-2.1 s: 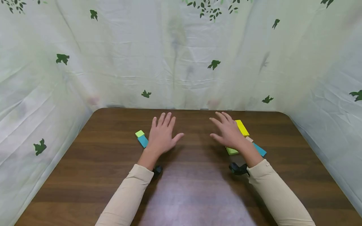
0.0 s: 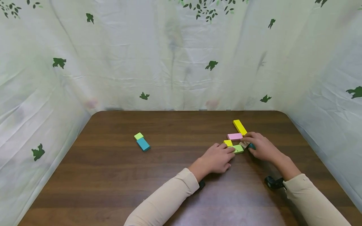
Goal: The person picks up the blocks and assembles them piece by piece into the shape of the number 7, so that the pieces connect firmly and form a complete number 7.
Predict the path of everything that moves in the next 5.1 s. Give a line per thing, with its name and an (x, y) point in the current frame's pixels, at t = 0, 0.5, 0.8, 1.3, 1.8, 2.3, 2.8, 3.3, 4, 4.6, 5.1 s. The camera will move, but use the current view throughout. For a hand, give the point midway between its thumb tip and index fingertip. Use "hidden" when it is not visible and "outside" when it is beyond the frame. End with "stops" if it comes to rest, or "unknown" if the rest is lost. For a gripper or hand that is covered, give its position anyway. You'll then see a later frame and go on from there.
light green rectangular block: (235, 149) (233, 155) (233, 155) (234, 155) (233, 156) (224, 156) (214, 159) (203, 161) (186, 166) (184, 167) (175, 168)
left hand: (227, 159) (227, 158) (228, 155) (229, 156) (229, 155) (219, 155) (210, 159) (199, 162) (183, 167) (180, 167) (171, 168)

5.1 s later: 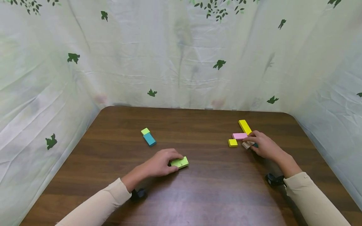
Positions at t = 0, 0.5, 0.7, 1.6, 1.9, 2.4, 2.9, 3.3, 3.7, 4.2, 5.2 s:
light green rectangular block: (179, 163) (180, 166) (180, 168) (184, 171) stops
natural wood block: (248, 144) (248, 144) (249, 144) (249, 144) (249, 144) (249, 144) (249, 144) (248, 143) (251, 139) (244, 131) (215, 133)
left hand: (176, 164) (177, 166) (179, 168) (181, 172) stops
right hand: (242, 145) (242, 145) (242, 145) (243, 145) (242, 145) (243, 145) (242, 145) (243, 144) (246, 139) (238, 131) (208, 134)

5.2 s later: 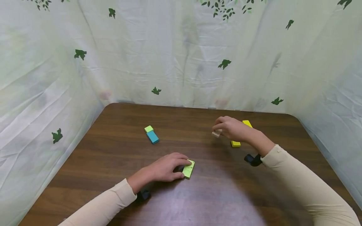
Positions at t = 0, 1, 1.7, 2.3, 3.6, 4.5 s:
natural wood block: (218, 132) (198, 149) (195, 155) (193, 157) (194, 155) (194, 154)
right hand: (212, 133) (192, 149) (189, 154) (187, 154) (190, 153) (189, 152)

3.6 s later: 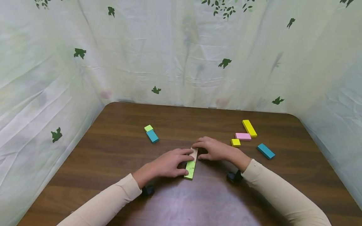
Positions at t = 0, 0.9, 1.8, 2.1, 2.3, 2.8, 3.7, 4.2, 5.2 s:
right hand: (190, 153) (189, 152) (200, 147) (221, 140) (238, 139) (256, 142) (255, 146) (256, 150) (257, 144)

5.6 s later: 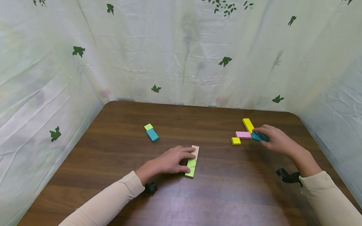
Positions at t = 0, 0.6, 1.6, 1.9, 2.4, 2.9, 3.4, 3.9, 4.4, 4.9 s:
teal rectangular block: (260, 137) (233, 130) (209, 133) (207, 135) (202, 138) (200, 141) stops
right hand: (251, 137) (225, 131) (202, 134) (200, 135) (195, 137) (195, 140) (193, 139) stops

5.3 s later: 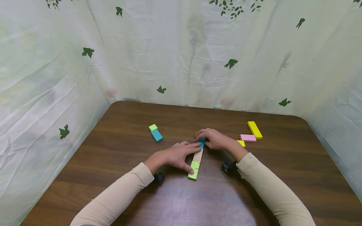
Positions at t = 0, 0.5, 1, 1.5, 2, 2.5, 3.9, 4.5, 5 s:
right hand: (194, 141) (195, 141) (196, 140) (225, 136) (252, 137) (248, 138) (245, 138) stops

